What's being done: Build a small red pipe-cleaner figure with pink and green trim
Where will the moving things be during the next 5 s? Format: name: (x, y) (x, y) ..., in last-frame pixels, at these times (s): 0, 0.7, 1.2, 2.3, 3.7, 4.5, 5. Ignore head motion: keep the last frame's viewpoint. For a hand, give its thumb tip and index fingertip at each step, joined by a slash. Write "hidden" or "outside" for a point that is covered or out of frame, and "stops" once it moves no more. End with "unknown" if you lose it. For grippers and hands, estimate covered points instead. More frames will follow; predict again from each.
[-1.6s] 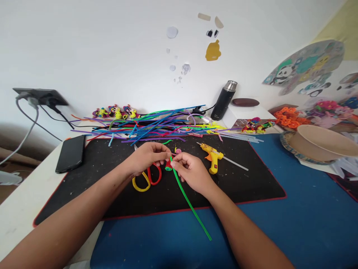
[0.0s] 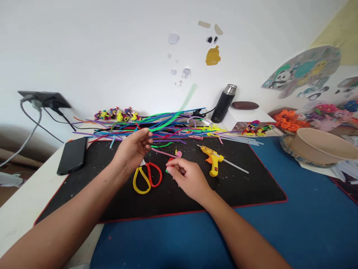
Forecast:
long green pipe cleaner: (171, 120) (214, 147) (202, 144) (192, 137) (185, 138) stops
left hand: (150, 129)/(148, 131) (179, 154)/(174, 158) (180, 159)/(175, 160) stops
right hand: (169, 168)/(167, 168) (180, 153)/(179, 158) (176, 159)/(178, 164) stops

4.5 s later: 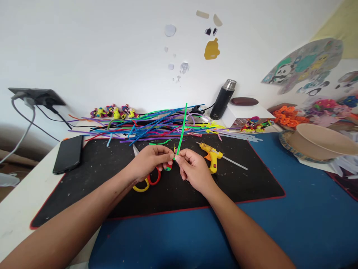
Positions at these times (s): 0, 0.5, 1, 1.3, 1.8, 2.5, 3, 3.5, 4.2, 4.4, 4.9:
long green pipe cleaner: (182, 135) (181, 135) (181, 135) (180, 135) (179, 137) (186, 132) (182, 133) (182, 132) (167, 136) (173, 137) (184, 134)
left hand: (179, 156)/(174, 159) (178, 157)/(174, 160) (178, 157)/(174, 161) (177, 157)/(174, 161) (177, 157)/(174, 161) (176, 150)/(171, 157) (179, 153)/(172, 160) (179, 155)/(173, 158) (178, 158)/(173, 160) (177, 159)/(173, 160) (181, 162)/(175, 164)

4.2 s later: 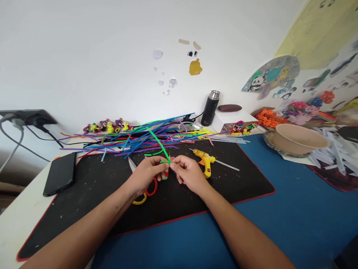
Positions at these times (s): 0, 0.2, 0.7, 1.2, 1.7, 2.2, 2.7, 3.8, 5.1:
long green pipe cleaner: (161, 146) (167, 146) (177, 143) (180, 141) (188, 142) (176, 161) (169, 163) (187, 183) (180, 190)
left hand: (173, 165)/(169, 169) (173, 167)/(168, 168) (176, 169)/(171, 172) (176, 168)/(171, 171) (172, 164)/(166, 168) (159, 170)/(157, 173) (163, 165)/(158, 169) (154, 156)/(147, 159) (173, 161)/(167, 166)
right hand: (169, 164)/(172, 167) (170, 161)/(172, 165) (172, 161)/(174, 163) (171, 159)/(175, 163) (173, 157)/(174, 162) (175, 159)/(171, 159) (168, 166)/(167, 172) (163, 172)/(161, 179) (171, 160)/(174, 169)

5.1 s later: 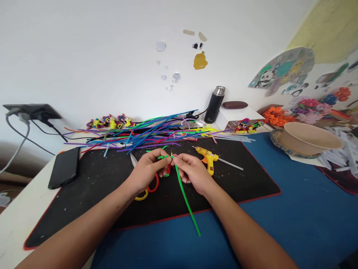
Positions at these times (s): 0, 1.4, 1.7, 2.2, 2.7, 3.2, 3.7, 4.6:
long green pipe cleaner: (182, 188) (178, 193) (177, 194) (180, 190) (182, 188) (180, 190) (191, 197) (193, 196)
right hand: (173, 157)/(176, 166) (171, 161)/(175, 169) (170, 162)/(172, 171) (171, 160)/(174, 170) (171, 160)/(177, 170) (169, 163)/(173, 168) (173, 166)/(171, 170) (174, 165)/(172, 164)

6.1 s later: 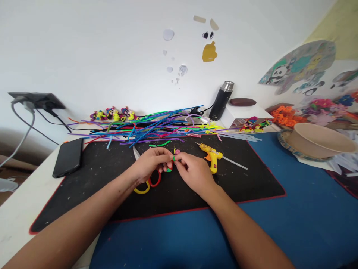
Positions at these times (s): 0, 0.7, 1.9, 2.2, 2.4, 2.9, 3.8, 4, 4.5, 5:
left hand: (176, 158)/(172, 161) (173, 146)/(172, 150) (168, 154)/(166, 155) (166, 152)/(166, 155) (166, 151)/(167, 154) (167, 152)/(169, 152) (168, 153)/(171, 144) (168, 154)/(172, 148) (168, 154)/(172, 151) (167, 153)/(171, 153)
right hand: (177, 161)/(175, 164) (180, 157)/(179, 159) stops

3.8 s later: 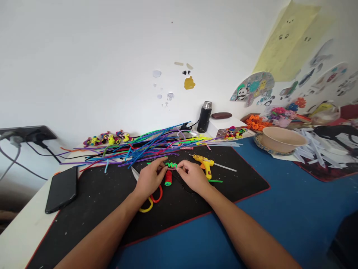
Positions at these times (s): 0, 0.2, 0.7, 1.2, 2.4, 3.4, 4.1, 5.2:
left hand: (166, 167)/(168, 159) (167, 168)/(169, 162) (166, 168)/(169, 165) (166, 168)/(169, 167) (166, 167)/(170, 168) (167, 168)/(171, 167) (171, 171)/(178, 168) (172, 169)/(171, 173)

